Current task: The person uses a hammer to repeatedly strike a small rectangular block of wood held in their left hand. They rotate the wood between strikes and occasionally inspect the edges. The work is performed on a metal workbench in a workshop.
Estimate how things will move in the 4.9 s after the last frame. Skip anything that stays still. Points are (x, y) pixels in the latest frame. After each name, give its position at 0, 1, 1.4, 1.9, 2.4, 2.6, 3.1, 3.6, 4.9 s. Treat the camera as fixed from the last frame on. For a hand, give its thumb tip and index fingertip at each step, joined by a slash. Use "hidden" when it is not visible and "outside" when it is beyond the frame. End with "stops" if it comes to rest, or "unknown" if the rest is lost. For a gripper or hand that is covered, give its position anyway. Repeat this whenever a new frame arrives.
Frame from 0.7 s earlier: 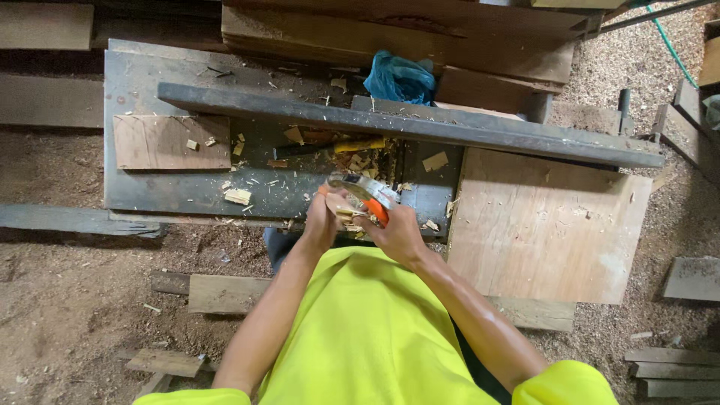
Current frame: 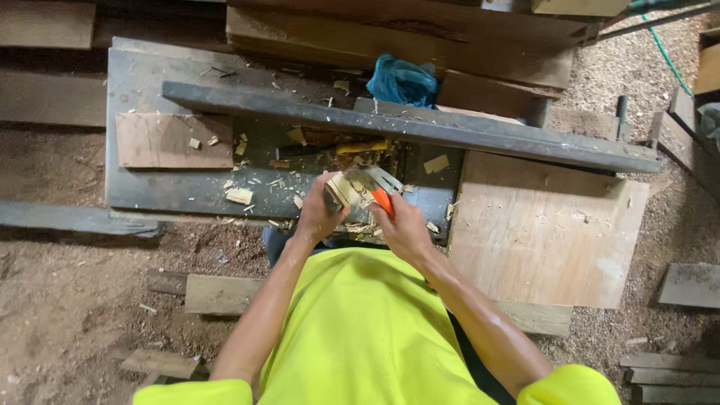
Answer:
claw hammer with orange and black handle: (381, 199) (372, 212) (369, 214) (383, 209) (396, 215) (394, 206) (389, 206) (386, 200) (392, 204)
small rectangular wood block: (343, 192) (330, 198) (324, 203) (333, 198) (344, 198) (347, 198) (344, 193) (343, 191) (351, 200)
left hand: (349, 206)/(331, 174) (347, 206)/(333, 170) (348, 209)/(336, 164) (345, 196)/(347, 169) (347, 199)/(356, 185) (350, 197)/(358, 186) (350, 193)/(358, 182) (350, 194)/(355, 185) (358, 200)/(364, 188)
right hand: (372, 206)/(382, 209) (370, 218)/(377, 212) (367, 218)/(374, 216) (378, 215)/(383, 210) (387, 218)/(386, 208) (390, 213)/(396, 206) stops

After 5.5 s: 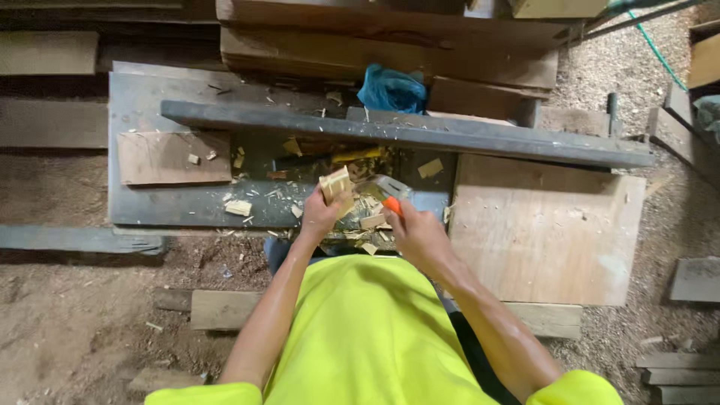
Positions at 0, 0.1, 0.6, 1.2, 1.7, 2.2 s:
claw hammer with orange and black handle: (393, 205) (394, 198) (394, 204) (367, 211) (384, 201) (383, 198)
small rectangular wood block: (336, 188) (335, 179) (320, 183) (347, 196) (359, 218) (359, 218)
left hand: (346, 192)/(342, 181) (343, 186)/(338, 174) (323, 170)/(315, 164) (336, 180)/(347, 167) (347, 192)/(372, 194) (350, 194)/(375, 196)
right hand: (386, 207)/(395, 207) (389, 207)/(396, 205) (387, 210)/(395, 213) (357, 226)/(362, 212) (356, 214)/(363, 186) (357, 212)/(362, 187)

